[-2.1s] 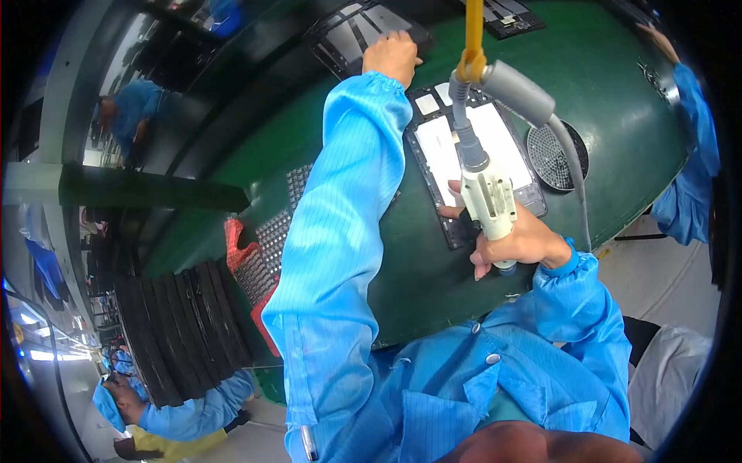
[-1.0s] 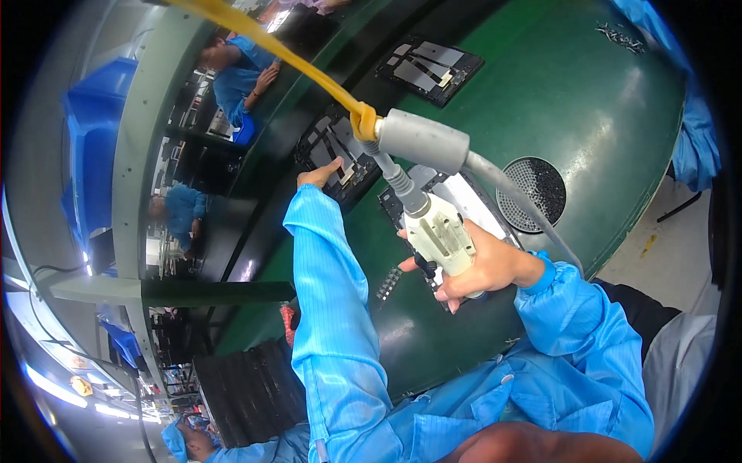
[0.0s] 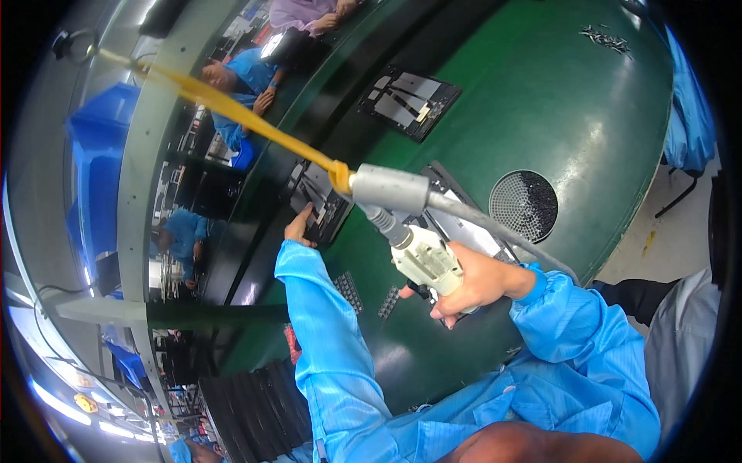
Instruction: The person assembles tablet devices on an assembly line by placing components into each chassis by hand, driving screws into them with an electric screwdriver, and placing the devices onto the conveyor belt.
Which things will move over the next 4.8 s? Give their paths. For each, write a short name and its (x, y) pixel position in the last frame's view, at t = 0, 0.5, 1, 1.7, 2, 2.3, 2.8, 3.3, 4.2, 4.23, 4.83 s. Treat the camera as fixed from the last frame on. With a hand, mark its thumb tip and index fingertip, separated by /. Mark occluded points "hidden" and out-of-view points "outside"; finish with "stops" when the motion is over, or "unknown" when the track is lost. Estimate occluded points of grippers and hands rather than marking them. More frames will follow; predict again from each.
white electric screwdriver: (428, 262) (410, 271) (423, 317) (517, 201) (464, 222) (470, 214) (466, 218) (452, 233) (452, 224) (451, 223) (454, 245)
open tablet chassis: (319, 199) (317, 185) (474, 87) (582, 113) stops
left hand: (309, 202)/(312, 212) (294, 195)/(297, 190) (448, 94)/(450, 89) (419, 270)/(412, 265) (429, 299)/(421, 289) (432, 295)/(423, 286) (432, 296)/(424, 301) (433, 284)/(411, 283) (414, 305)/(401, 297) (413, 304)/(402, 297) (359, 288)/(348, 276)
right hand: (435, 312)/(407, 280) (431, 323)/(397, 293) (466, 377)/(412, 360) (504, 288)/(470, 250) (459, 303)/(429, 265) (464, 294)/(432, 260) (461, 297)/(428, 260) (453, 313)/(424, 281) (453, 297)/(425, 268) (452, 297)/(425, 268) (458, 315)/(432, 283)

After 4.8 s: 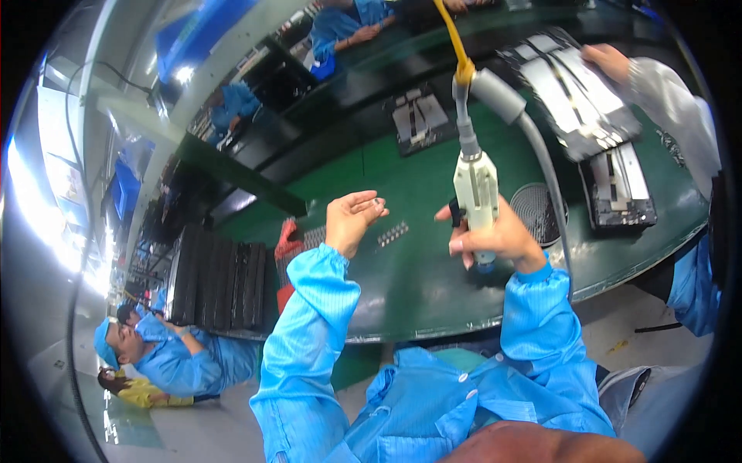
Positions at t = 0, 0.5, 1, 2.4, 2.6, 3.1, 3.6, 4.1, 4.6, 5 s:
white electric screwdriver: (477, 194) (491, 171) hidden (494, 164) (505, 157) (583, 131) (563, 140) (554, 143) (564, 137) (569, 142)
open tablet chassis: (420, 119) (420, 119) (420, 119) (420, 119) (420, 119) (420, 119) (369, 136) (372, 126) (464, 218) (463, 202)
left hand: (380, 203)/(375, 192) outside unknown
right hand: (454, 246)/(445, 217) (460, 211)/(458, 184) unknown

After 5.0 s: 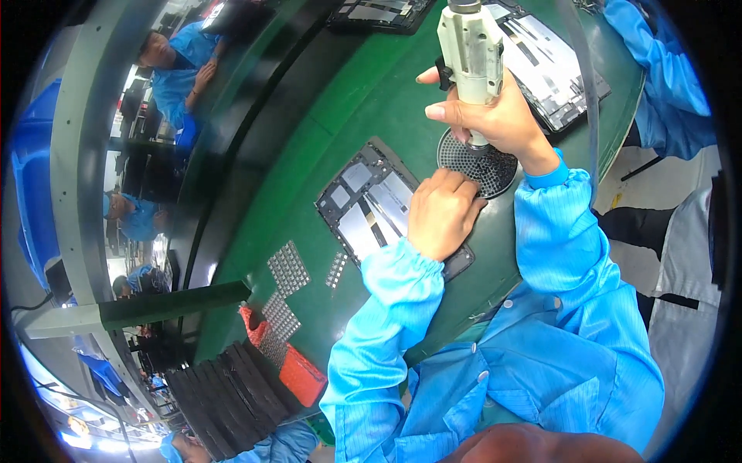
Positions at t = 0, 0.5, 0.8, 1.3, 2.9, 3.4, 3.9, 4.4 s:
white electric screwdriver: (471, 56) (429, 99) (434, 87) (448, 79) (482, 89) (479, 95) (476, 91) (479, 89)
left hand: (481, 206)/(477, 188) (461, 282)/(449, 256) (452, 278)/(432, 255) (445, 276)/(428, 259) (343, 283)/(334, 282) (361, 281)/(354, 278) (383, 267)/(379, 261) (390, 270)/(378, 266)
right hand: (432, 112)/(426, 84) (462, 76)/(401, 113) (422, 125)/(400, 109) (411, 128)/(409, 107) (438, 126)/(424, 96) stops

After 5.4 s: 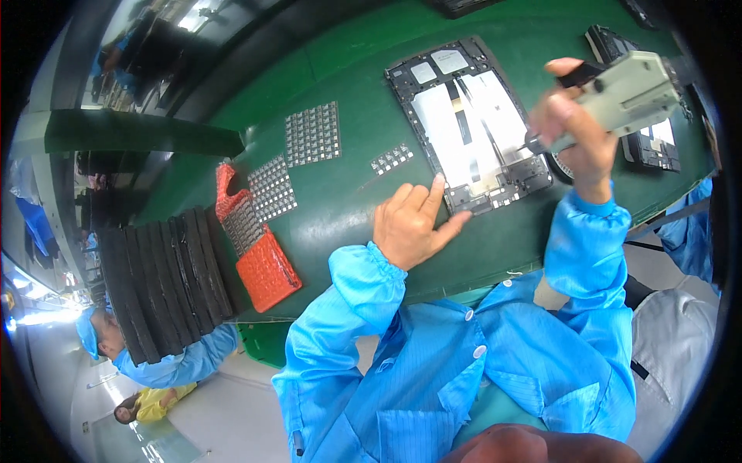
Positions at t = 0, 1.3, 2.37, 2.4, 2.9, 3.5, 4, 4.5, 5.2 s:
white electric screwdriver: (620, 98) (491, 90) (635, 95) (628, 89) (613, 87) (592, 89) (523, 93) (506, 113) (607, 80)
open tablet chassis: (468, 127) (468, 127) (468, 127) (468, 127) (468, 127) (468, 127) (468, 127) (468, 127) (470, 99)
left hand: (458, 214)/(439, 179) (476, 225)/(449, 182) (496, 276)/(500, 246) (507, 314)/(519, 289) (478, 401)/(508, 381) (485, 209)/(502, 187) (497, 214)/(505, 189) (494, 217)/(504, 194) (476, 197)/(494, 173)
right hand: (553, 98)/(546, 62) (419, 134)/(418, 100) (584, 92)/(588, 72) (577, 89)/(582, 70) (561, 93)/(566, 77) (500, 116)/(497, 70) (445, 134)/(442, 98) (434, 153)/(432, 121) (526, 95)/(522, 53)

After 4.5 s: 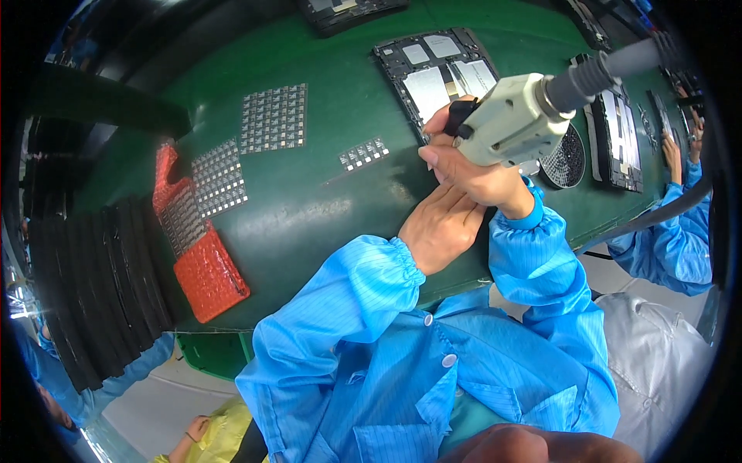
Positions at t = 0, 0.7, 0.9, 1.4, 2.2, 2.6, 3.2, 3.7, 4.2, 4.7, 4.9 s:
white electric screwdriver: (510, 123) (612, 112) (570, 114) (456, 129) (486, 105) (472, 105) hidden (668, 112) (614, 113) (607, 113) (603, 113)
open tablet chassis: (446, 98) (457, 103) (464, 62) outside outside stops
open tablet chassis: (351, 10) (351, 10) (351, 10) (351, 10) (351, 10) outside (395, 93) (453, 165) (454, 146) stops
left hand: (467, 224)/(480, 202) (449, 202)/(471, 180) (424, 139)/(447, 125) (394, 25)/(393, 14) (300, 81)/(306, 35) (245, 46)/(244, 28) (312, 152)/(320, 123) (435, 262)/(443, 230) (453, 264)/(458, 235) unknown
right hand: (425, 153)/(428, 118) (539, 110)/(536, 69) (507, 129)/(511, 84) (434, 152)/(437, 118) (452, 138)/(452, 84) (443, 140)/(444, 88) unknown

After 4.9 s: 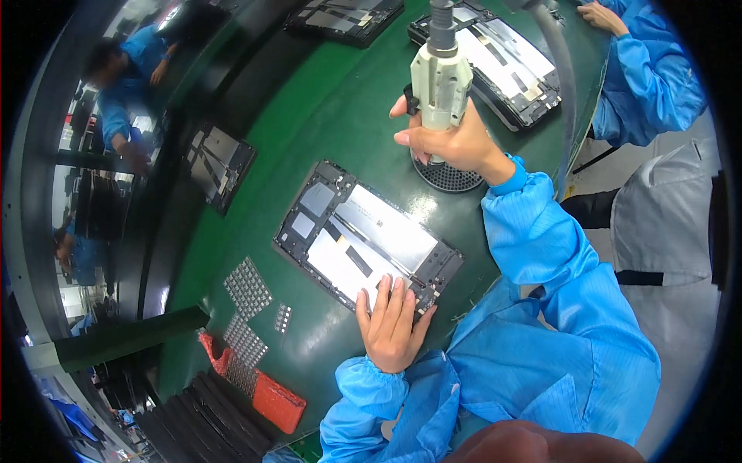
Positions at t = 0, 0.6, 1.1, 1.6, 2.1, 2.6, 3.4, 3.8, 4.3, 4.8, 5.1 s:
white electric screwdriver: (441, 88) (446, 103) (433, 154) (442, 157) (428, 153) (427, 146) (373, 167) (376, 172) (378, 164) (367, 152) (389, 164)
small strip of metal components: (283, 318) (283, 318) (294, 307) (304, 298) stops
right hand: (401, 138)/(397, 116) (388, 149)/(362, 105) (375, 213)/(347, 163) (378, 215)/(356, 165) (365, 224)/(345, 180) (368, 218)/(349, 171) (339, 236)/(324, 199) (344, 237)/(330, 200) (346, 230)/(334, 198) (339, 217)/(329, 187) (353, 227)/(341, 194)

